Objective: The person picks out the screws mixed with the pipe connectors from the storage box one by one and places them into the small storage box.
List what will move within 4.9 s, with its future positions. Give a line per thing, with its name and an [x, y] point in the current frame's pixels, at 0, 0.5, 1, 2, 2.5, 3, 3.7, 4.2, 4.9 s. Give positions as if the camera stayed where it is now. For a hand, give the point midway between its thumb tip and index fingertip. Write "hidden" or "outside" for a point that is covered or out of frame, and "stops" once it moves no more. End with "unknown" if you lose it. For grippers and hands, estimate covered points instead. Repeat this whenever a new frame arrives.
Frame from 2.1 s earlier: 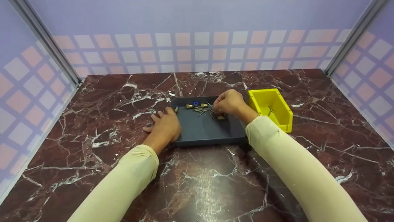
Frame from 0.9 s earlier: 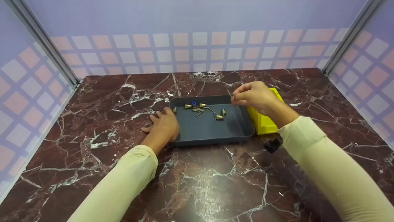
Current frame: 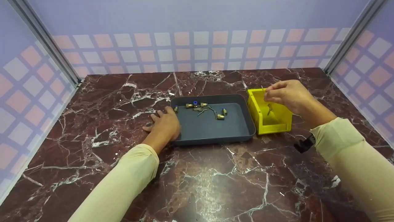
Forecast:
small silver screw: [263, 89] [268, 93] [269, 98] hidden hidden hidden hidden hidden hidden
right hand: [262, 91] [266, 93] [266, 95] [225, 98] [211, 102] [212, 107] [212, 111] [212, 116] [213, 107]

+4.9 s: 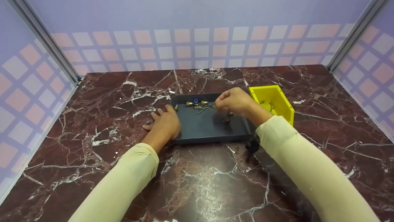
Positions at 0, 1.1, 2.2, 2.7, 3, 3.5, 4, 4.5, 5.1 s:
small silver screw: [216, 107] [258, 90] hidden hidden hidden hidden hidden hidden hidden
right hand: [214, 105] [258, 87] [263, 91] [248, 91] [231, 93] [216, 97] [214, 104] stops

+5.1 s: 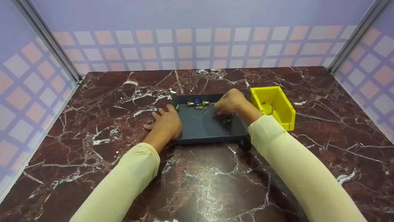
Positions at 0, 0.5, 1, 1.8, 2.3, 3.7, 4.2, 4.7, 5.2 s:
small silver screw: [215, 109] [221, 105] [234, 97] [266, 92] [269, 95] hidden hidden hidden hidden
right hand: [215, 107] [219, 105] [232, 97] [263, 92] [266, 93] [233, 93] [216, 96] [211, 100] [212, 102]

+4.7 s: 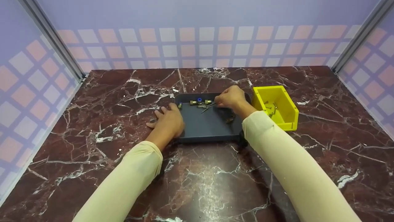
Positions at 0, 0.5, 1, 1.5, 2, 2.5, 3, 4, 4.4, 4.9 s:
small silver screw: [212, 104] [212, 105] [212, 105] [211, 107] [214, 112] [224, 102] [260, 91] [277, 98] hidden hidden
right hand: [214, 99] [214, 100] [215, 101] [214, 103] [215, 110] [222, 100] [256, 87] [272, 90] [272, 90] [260, 88]

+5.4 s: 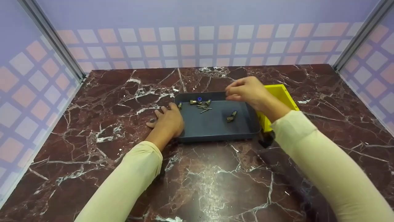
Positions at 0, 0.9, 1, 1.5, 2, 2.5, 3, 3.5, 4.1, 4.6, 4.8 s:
small silver screw: [208, 109] [208, 109] [208, 109] [209, 110] [215, 114] [222, 108] [245, 94] [272, 92] [274, 96] hidden hidden
right hand: [224, 90] [207, 100] [206, 101] [208, 109] [217, 112] [221, 106] [244, 93] [269, 90] stops

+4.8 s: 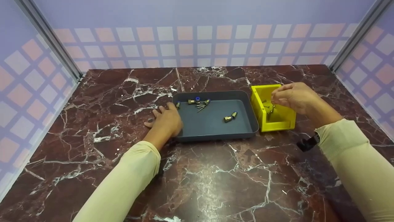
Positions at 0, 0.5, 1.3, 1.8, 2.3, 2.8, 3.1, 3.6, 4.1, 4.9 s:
small silver screw: [201, 109] [201, 109] [201, 109] [201, 109] [203, 112] [206, 114] [206, 115] [208, 115] [224, 100] [268, 92]
right hand: [269, 92] [247, 92] [205, 102] [206, 103] [207, 105] [206, 109] [206, 112] [208, 112] [221, 95] [264, 88]

